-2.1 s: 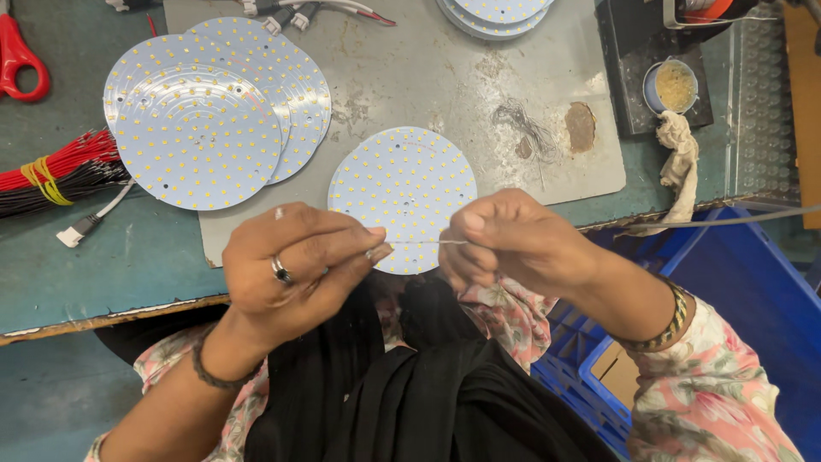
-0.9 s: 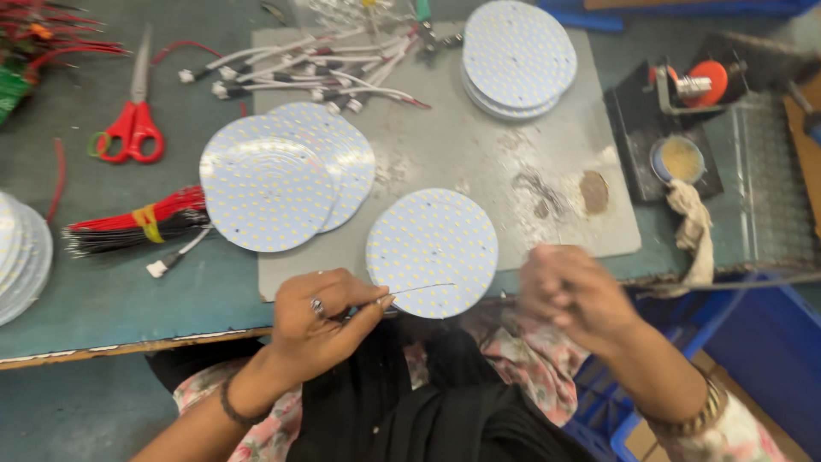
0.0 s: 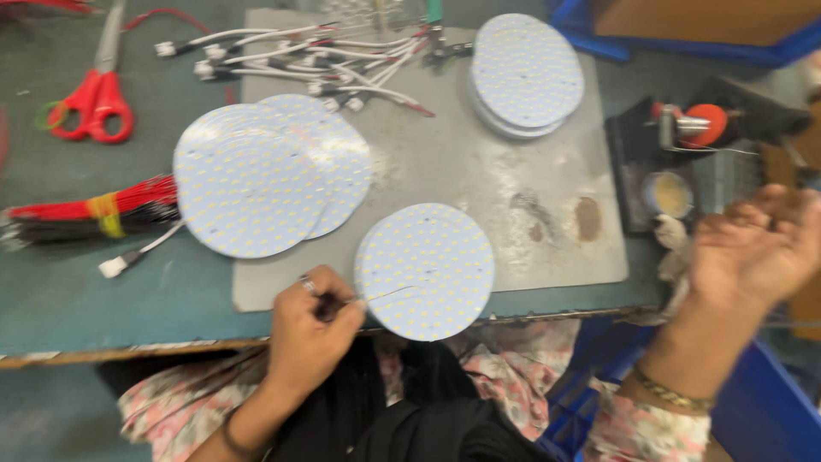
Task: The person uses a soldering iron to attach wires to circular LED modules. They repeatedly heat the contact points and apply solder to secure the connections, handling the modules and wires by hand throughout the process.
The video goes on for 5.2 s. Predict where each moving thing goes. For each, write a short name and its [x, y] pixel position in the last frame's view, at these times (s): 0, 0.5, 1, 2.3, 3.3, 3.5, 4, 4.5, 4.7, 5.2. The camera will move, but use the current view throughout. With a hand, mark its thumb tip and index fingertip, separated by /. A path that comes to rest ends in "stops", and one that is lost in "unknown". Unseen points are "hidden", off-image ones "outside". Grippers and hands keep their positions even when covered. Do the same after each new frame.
blue soldering iron: [808, 175] outside [817, 265] [585, 291] [574, 299] [571, 298] [568, 295] [581, 299] [577, 297] [570, 297]
thin solder wire: [382, 295] [395, 286] [387, 281] [383, 281] [378, 290] [377, 288] [377, 287] [367, 285] [377, 291] [381, 291]
left hand: [359, 304]/[346, 309] [369, 300]/[366, 293] [368, 295]/[359, 298] [371, 293]/[357, 302] [365, 302]/[356, 305] [365, 301]/[357, 303] [365, 296]/[351, 308] [355, 298]/[348, 299] [364, 300]/[354, 304] [371, 299]/[362, 304]
right hand: [807, 212]/[779, 216] outside outside [583, 283]/[583, 283] [573, 285]/[576, 288] [570, 282]/[571, 284] [568, 284]/[567, 283] [585, 287]/[587, 282] [580, 284]/[580, 285] [574, 285]/[575, 288]

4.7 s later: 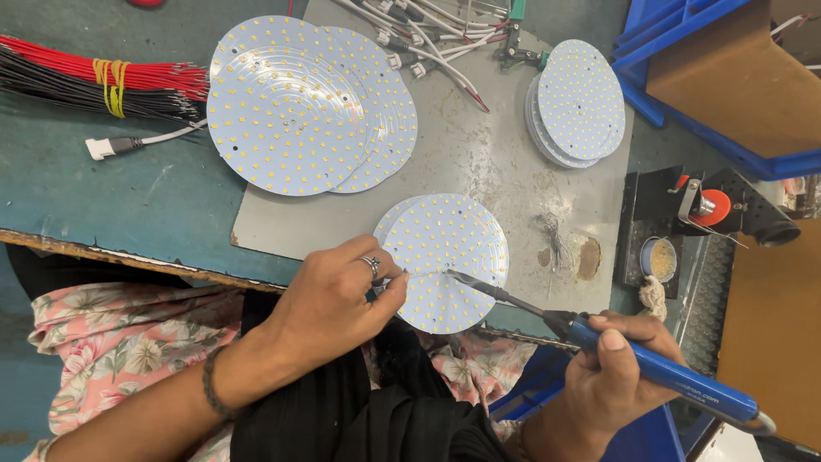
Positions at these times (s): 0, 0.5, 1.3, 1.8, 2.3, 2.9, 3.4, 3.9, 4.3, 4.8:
blue soldering iron: [600, 341] [592, 338] [642, 352] [630, 334] [589, 303] [622, 312] [614, 311] [602, 319] stops
thin solder wire: [417, 273] [419, 274] [300, 279] [438, 262] [412, 250] [408, 251] [417, 249] [432, 256] stops
round white LED board: [444, 263] [444, 263] [370, 234] [291, 128] stops
left hand: [401, 278]/[388, 279] [407, 279]/[394, 281] [287, 275]/[290, 267] [417, 266]/[409, 258] [391, 261]/[380, 251] [388, 267]/[382, 259] [399, 266]/[389, 256] [416, 269]/[400, 266] [418, 271]/[406, 264] [421, 269]/[407, 264]
right hand: [616, 332]/[609, 331] [607, 330]/[602, 332] [672, 350]/[672, 349] [643, 328]/[645, 332] [603, 294]/[590, 292] [641, 303]/[628, 306] [640, 307]/[629, 308] [625, 314]/[609, 316] [616, 310]/[607, 310] [619, 312]/[618, 313]

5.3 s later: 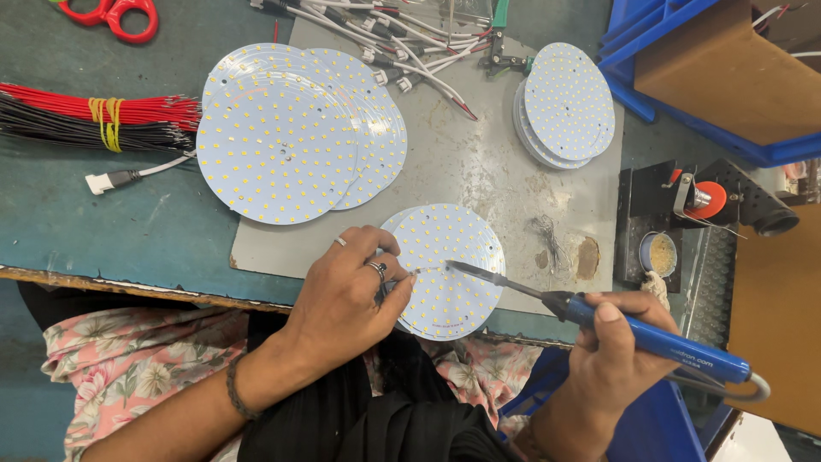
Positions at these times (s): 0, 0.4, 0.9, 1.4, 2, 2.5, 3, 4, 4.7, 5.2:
blue soldering iron: [593, 316] [591, 316] [595, 324] [589, 326] [596, 329] [637, 338] [613, 316] [589, 314] [619, 325] [597, 324]
thin solder wire: [425, 268] [422, 270] [421, 275] [422, 277] [403, 272] [346, 283] [407, 269] [431, 262] [432, 275] [435, 278]
round white LED board: [444, 268] [444, 268] [444, 268] [444, 268] [444, 268] [404, 266] [301, 148] stops
left hand: [408, 285]/[395, 281] [406, 286]/[396, 282] [408, 290]/[395, 287] [412, 291]/[398, 287] [391, 279]/[393, 265] [331, 277]/[337, 271] [392, 274]/[389, 267] [422, 269]/[411, 265] [421, 285]/[410, 282] [424, 285]/[414, 284]
right hand: [609, 308]/[599, 311] [607, 308]/[605, 307] [609, 314]/[607, 317] [602, 319]/[598, 322] [616, 315]/[618, 320] [668, 332]/[671, 338] [638, 314]/[629, 316] [602, 302]/[595, 299] [637, 315]/[630, 319] [612, 316]/[604, 320]

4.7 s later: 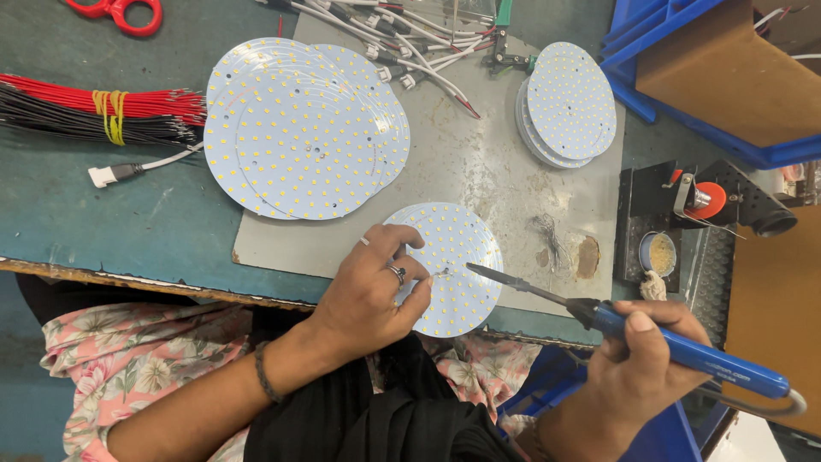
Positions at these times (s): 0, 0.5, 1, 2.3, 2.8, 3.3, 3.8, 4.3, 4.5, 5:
blue soldering iron: [621, 325] [599, 324] [595, 327] [594, 326] [599, 326] [597, 324] [595, 323] [631, 336] stops
thin solder wire: [436, 273] [439, 276] [440, 272] [405, 299] [440, 271] [441, 269] [441, 270] [399, 320] [375, 301] [397, 312]
left hand: [425, 283]/[414, 279] [428, 283]/[418, 282] [430, 279]/[422, 276] [394, 309]/[382, 310] [428, 278]/[419, 276] [429, 278]/[420, 277] [428, 278]/[421, 277] [382, 321]/[380, 315] [366, 306]/[359, 299] [376, 315]/[373, 309]
right hand: [639, 315]/[632, 319] [614, 316]/[606, 320] [604, 313]/[597, 314] [610, 319]/[608, 322] [615, 320]/[605, 323] [613, 319]/[607, 325] [610, 317]/[610, 322] [663, 336]/[659, 335] [665, 338]/[653, 337] [669, 339]/[664, 339]

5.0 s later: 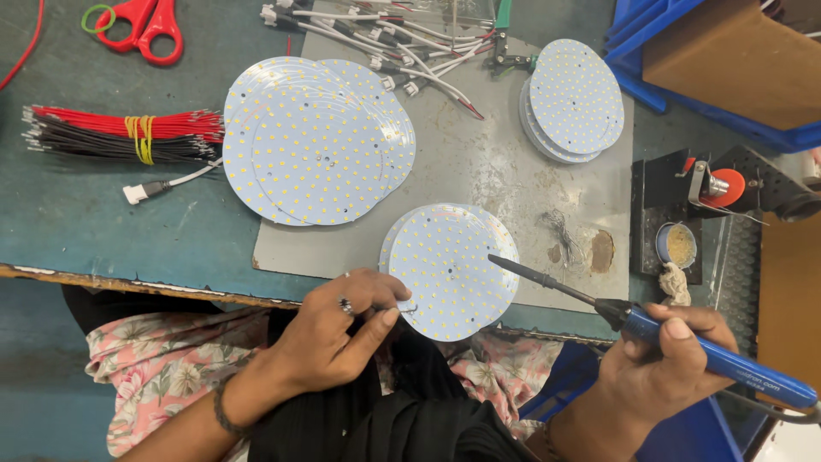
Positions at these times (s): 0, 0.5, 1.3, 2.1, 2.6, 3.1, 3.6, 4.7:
blue soldering iron: [648, 330] [656, 340] [635, 347] [621, 346] [609, 338] [607, 337] [631, 350] [645, 351]
thin solder wire: [407, 309] [273, 220] [454, 286] [466, 277] [463, 275] [464, 275] [464, 283] [448, 266]
round white LED board: [453, 272] [276, 130] [333, 177] stops
left hand: [387, 313]/[384, 308] [275, 228]/[273, 229] [442, 297]/[441, 293] [457, 284]/[446, 283] [455, 283]/[443, 284] [456, 283]/[445, 282] [454, 296]/[444, 291] [445, 271]/[447, 273]
right hand: [685, 328]/[681, 328] [692, 342]/[686, 338] [662, 345]/[654, 342] [638, 341]/[625, 343] [621, 330]/[611, 332] [607, 323]/[599, 322] [642, 342]/[636, 347] [667, 350]/[649, 350]

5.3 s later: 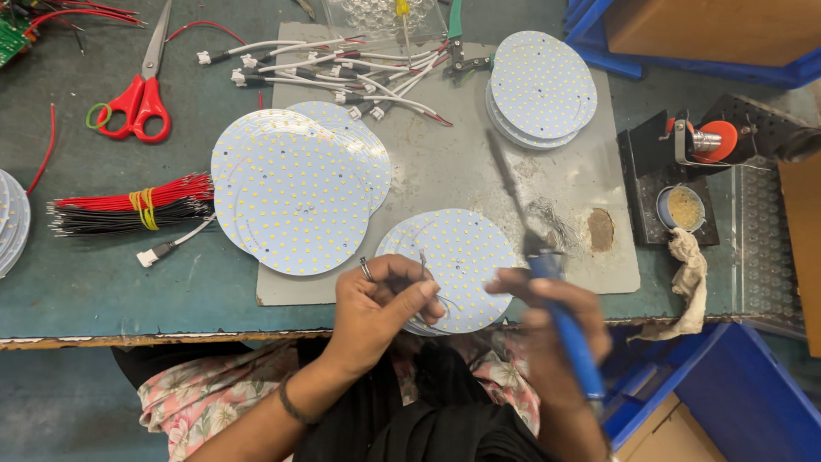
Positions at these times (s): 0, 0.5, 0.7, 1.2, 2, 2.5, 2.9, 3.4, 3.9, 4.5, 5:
blue soldering iron: [546, 272] [523, 272] [550, 268] outside [807, 179] stops
thin solder wire: [430, 282] [445, 298] [451, 299] [453, 302] [427, 318] [437, 307] [449, 306] [475, 314] [461, 314] [457, 313] [453, 320]
left hand: [425, 287]/[425, 284] [426, 303]/[424, 288] [428, 309]/[424, 291] [432, 311]/[430, 300] [415, 320]/[417, 306] [418, 316]/[419, 307] [423, 321]/[413, 321] [429, 313]/[427, 305] [432, 308]/[422, 320] [424, 298]/[418, 311] [416, 316]/[409, 308]
right hand: [526, 317]/[541, 283] [480, 312]/[516, 285] [494, 314]/[544, 279] outside [805, 227]/[786, 210] [453, 310]/[457, 299] [484, 313]/[454, 312] [475, 331]/[475, 304] [482, 298]/[487, 291] [476, 338]/[492, 315] [521, 292]/[486, 279]

